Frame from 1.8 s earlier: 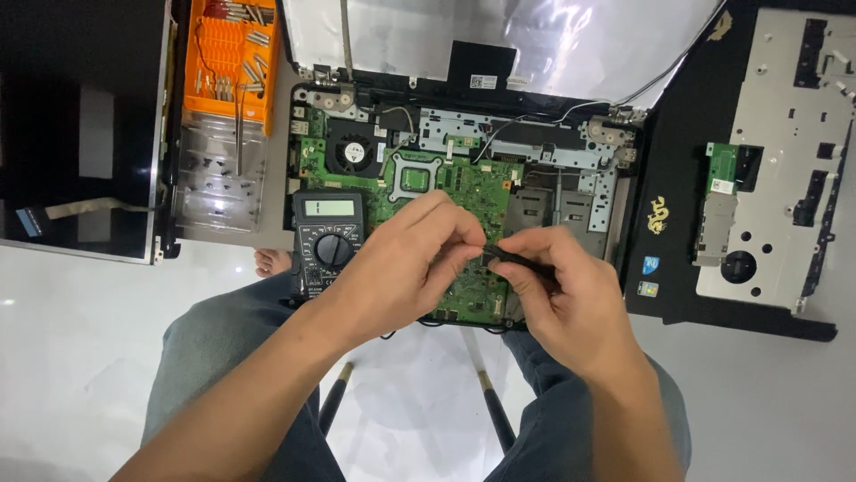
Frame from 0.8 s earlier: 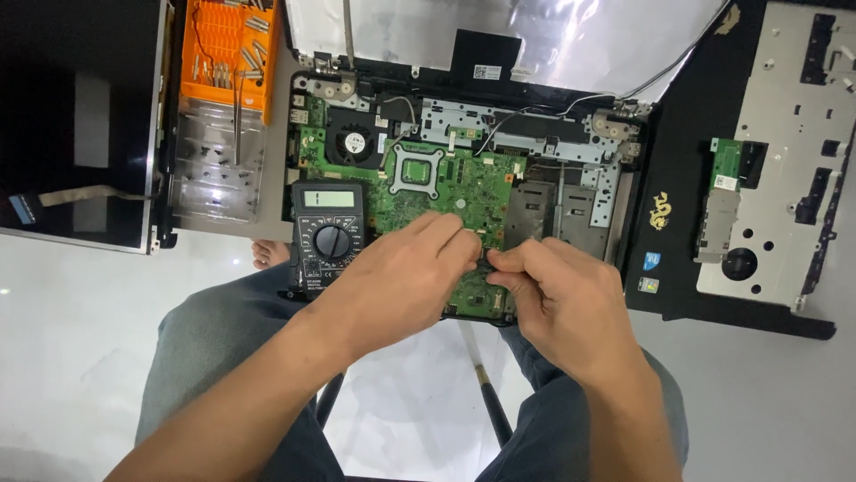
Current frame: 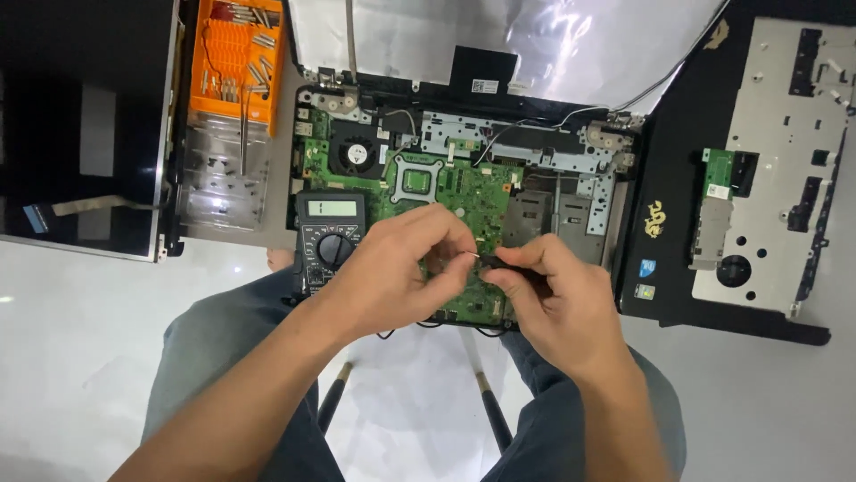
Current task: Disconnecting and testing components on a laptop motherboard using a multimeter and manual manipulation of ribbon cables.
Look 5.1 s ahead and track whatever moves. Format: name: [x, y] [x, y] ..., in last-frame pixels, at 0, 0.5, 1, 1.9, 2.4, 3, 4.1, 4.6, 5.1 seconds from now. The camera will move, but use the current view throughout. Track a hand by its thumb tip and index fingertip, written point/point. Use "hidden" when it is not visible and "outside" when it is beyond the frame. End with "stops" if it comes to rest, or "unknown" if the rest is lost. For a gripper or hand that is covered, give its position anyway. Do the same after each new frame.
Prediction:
black digital multimeter: [333, 248] [333, 248] [333, 248] [333, 248] [333, 248] [333, 248] [333, 248] [333, 248] [377, 186]
black test probe: [518, 270] [513, 277] [504, 273] [483, 266] [382, 307] [509, 187] [563, 158] [668, 180] [583, 163]
red test probe: hidden hidden hidden hidden hidden hidden [538, 117] outside [354, 140]
left hand: [466, 258]/[466, 257] [467, 269]/[461, 276] [452, 268]/[441, 251] [405, 359]/[401, 358] [420, 328]/[419, 328] [427, 396]/[425, 387] [532, 130]/[534, 118] [347, 20]/[369, 34] [403, 189]/[337, 155]
right hand: [494, 276]/[502, 262] [489, 276]/[496, 276] [485, 277]/[500, 264] [488, 272]/[479, 249] [392, 329]/[386, 306] [519, 197]/[510, 182] [568, 171]/[567, 160] [679, 131]/[666, 142] [600, 150]/[578, 163]

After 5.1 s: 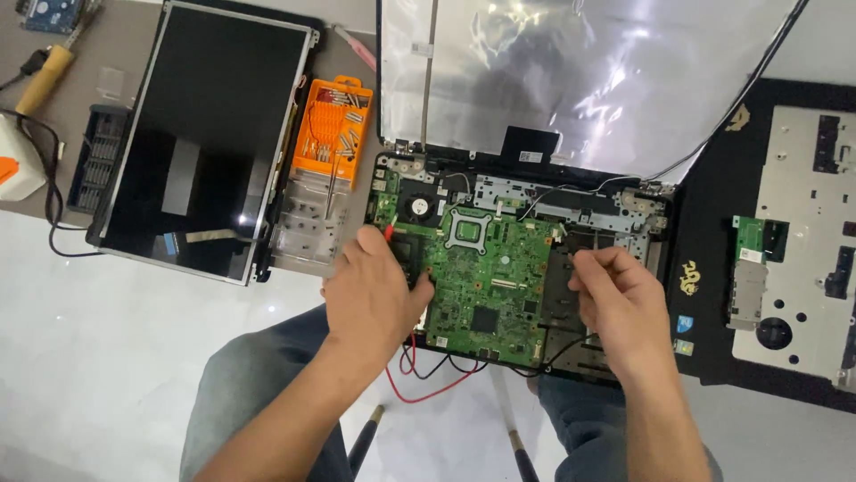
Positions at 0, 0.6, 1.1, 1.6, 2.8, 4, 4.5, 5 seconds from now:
black digital multimeter: [403, 274] hidden hidden [378, 268] stops
black test probe: [575, 265] [619, 314] [628, 348] [604, 405] [565, 370] stops
red test probe: [388, 236] [399, 191] [437, 236] [506, 273] [520, 273] stops
left hand: [425, 275]/[374, 248] [421, 209]/[403, 203] [427, 238]/[446, 225] [519, 280]/[528, 285] [536, 286]/[527, 286] [535, 288]/[524, 288] stops
right hand: [589, 256]/[572, 264] [626, 288]/[605, 274] [603, 315]/[610, 308] [589, 354]/[564, 363] [558, 340]/[552, 351] stops

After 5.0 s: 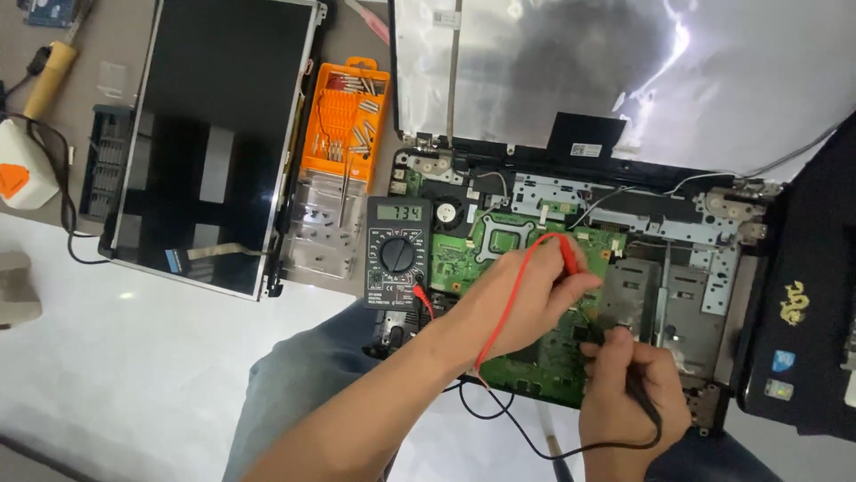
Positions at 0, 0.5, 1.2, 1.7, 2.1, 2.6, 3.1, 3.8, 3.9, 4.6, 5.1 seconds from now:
black test probe: [626, 374] [626, 376] [627, 378] [693, 402] [766, 382] [743, 359] [615, 450] [546, 382] [534, 369] [513, 346] [504, 339]
red test probe: [568, 257] [571, 259] [572, 261] [493, 231] [495, 219] [466, 238] [451, 365] [410, 273] [407, 263] [438, 240] [447, 239]
left hand: [591, 285]/[570, 279] [592, 286]/[574, 281] [595, 287]/[572, 282] [523, 229]/[518, 246] [519, 214]/[521, 212] [469, 187]/[481, 254] [448, 402]/[483, 413] [426, 292]/[416, 306] [424, 281]/[412, 298] [462, 242]/[440, 259] [470, 251]/[452, 261]
right hand: [619, 336]/[611, 353] [616, 337]/[612, 353] [617, 336]/[610, 354] [747, 398]/[708, 407] [714, 339]/[746, 333] [782, 332]/[732, 354] [571, 447]/outside [511, 378]/[504, 401] [501, 372]/[494, 378] [496, 333]/[503, 321] [488, 329]/[494, 315]

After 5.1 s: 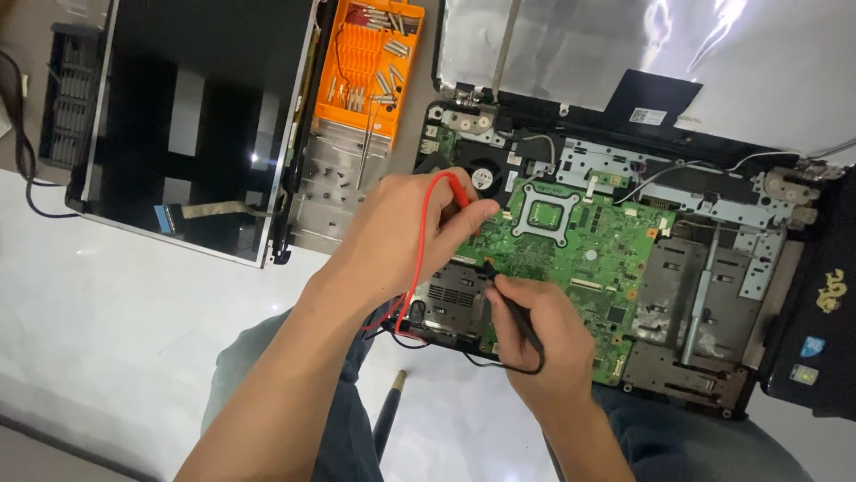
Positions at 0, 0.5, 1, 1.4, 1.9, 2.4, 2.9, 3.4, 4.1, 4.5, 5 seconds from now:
black test probe: [514, 309] [508, 307] [523, 337] [523, 337] [516, 312] [520, 302] [519, 306] [520, 308] [518, 305] [515, 302] [523, 296]
red test probe: [461, 198] [475, 218] [521, 296] [518, 297] [473, 237] [451, 270] [452, 268] [453, 268] [454, 269] [458, 273] [479, 304]
left hand: [489, 212]/[465, 224] [498, 230]/[464, 234] [510, 249]/[497, 264] [506, 256]/[495, 264] [490, 247]/[483, 240] [466, 276]/[465, 263] [468, 273]/[467, 259] [470, 271]/[469, 256] [469, 272]/[468, 256] [471, 273]/[469, 260] [476, 283]/[461, 277]
right hand: [495, 298]/[505, 283] [492, 298]/[501, 285] [487, 322]/[500, 288] [486, 321]/[499, 290] [498, 300]/[504, 283] [503, 293]/[512, 274] [500, 292]/[510, 277] [501, 292]/[510, 276] [499, 291]/[509, 277] [497, 287]/[507, 271] [500, 287]/[507, 265]

